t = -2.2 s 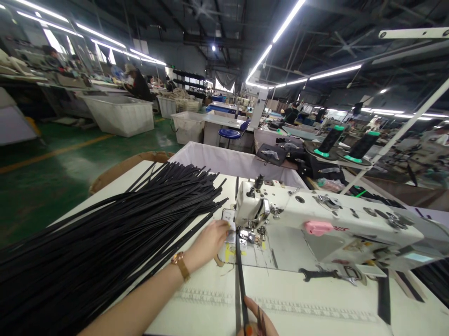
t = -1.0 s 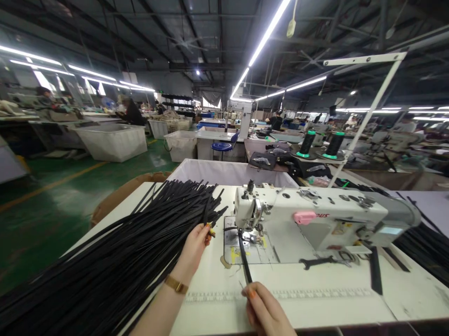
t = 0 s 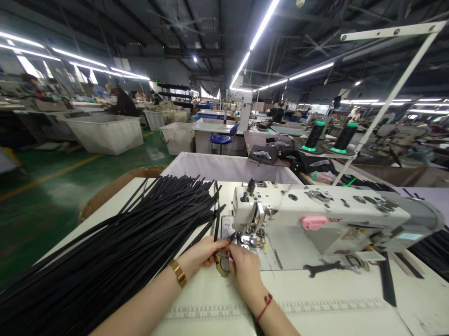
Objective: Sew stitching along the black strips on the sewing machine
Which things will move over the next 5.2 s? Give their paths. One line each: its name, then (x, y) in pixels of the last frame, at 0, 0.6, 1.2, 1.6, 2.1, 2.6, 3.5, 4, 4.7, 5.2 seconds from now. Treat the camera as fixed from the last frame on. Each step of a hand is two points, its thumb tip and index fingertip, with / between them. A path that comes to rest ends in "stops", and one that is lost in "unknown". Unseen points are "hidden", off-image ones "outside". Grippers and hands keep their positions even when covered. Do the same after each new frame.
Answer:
black fabric strip: (217, 220) (212, 221) (209, 223) (208, 221) (205, 228) (203, 297) outside outside outside outside
black fabric strip: (255, 322) (252, 302) (252, 307) (254, 314) (242, 270) (257, 327) outside outside outside outside
pink thread snips: (229, 257) (229, 253) (230, 249) (228, 248) (237, 261) outside outside outside outside outside
left hand: (232, 240)/(223, 249) (228, 247)/(220, 250) (226, 246)/(219, 249) (225, 245)/(219, 247) (221, 248)/(218, 252) (225, 335)/(236, 318) outside outside outside outside
right hand: (229, 256)/(225, 253) (242, 248)/(241, 260) (231, 240)/(231, 254) (231, 238)/(229, 252) (242, 254)/(235, 265) outside outside outside outside outside

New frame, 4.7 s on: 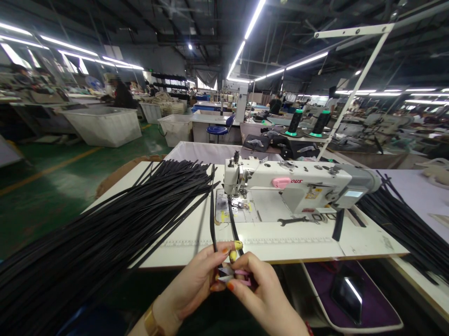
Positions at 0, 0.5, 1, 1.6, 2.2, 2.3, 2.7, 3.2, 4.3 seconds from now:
black fabric strip: (212, 220) (214, 221) (214, 222) (214, 223) (213, 223) (214, 223) (213, 222) (211, 221) (201, 220)
black fabric strip: (234, 230) (235, 231) (235, 232) (234, 232) (235, 233) (235, 233) (236, 233) (237, 233) (238, 240)
pink thread snips: (235, 275) (236, 276) (235, 278) (235, 278) (237, 277) (238, 277) (243, 274) (243, 274) (251, 263)
left hand: (229, 248)/(238, 247) (232, 251)/(241, 248) (235, 252)/(242, 250) (233, 252)/(241, 252) (233, 251)/(240, 252) (234, 251)/(241, 252) (232, 251)/(239, 251) (230, 250)/(237, 248) (224, 239)/(229, 246)
right hand: (231, 281)/(236, 279) (232, 283)/(237, 281) (231, 285)/(233, 280) (230, 282)/(236, 283) (232, 283)/(236, 281) (231, 283)/(236, 281) (236, 277)/(241, 275) (237, 277)/(243, 277) (249, 265)/(250, 263)

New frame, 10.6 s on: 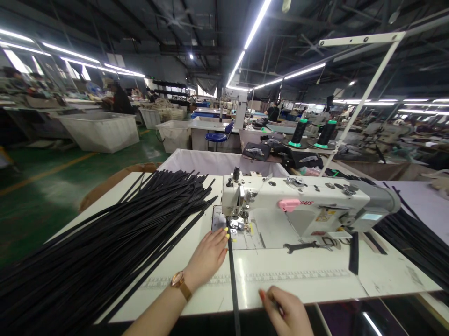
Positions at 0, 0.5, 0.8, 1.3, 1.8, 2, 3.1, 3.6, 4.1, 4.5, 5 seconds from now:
black fabric strip: (233, 278) (233, 273) (231, 257) (230, 238) (229, 224) (229, 223) (228, 222) (228, 221) (227, 222) stops
left hand: (226, 248)/(231, 237) (226, 248)/(231, 236) (226, 248)/(231, 237) (225, 248)/(231, 237) (226, 248)/(231, 236) (226, 247)/(232, 237) (225, 217)/(229, 218) (227, 218)/(231, 213) (224, 220)/(224, 219) (216, 229)/(222, 227) (216, 231)/(221, 227)

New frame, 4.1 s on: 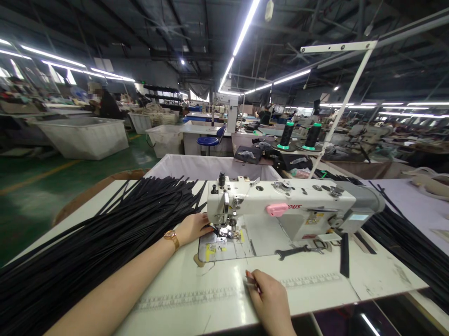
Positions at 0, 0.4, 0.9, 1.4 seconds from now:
left hand: (212, 228)/(213, 226) (204, 238)/(211, 235) (203, 240)/(209, 236) (205, 248)/(209, 245)

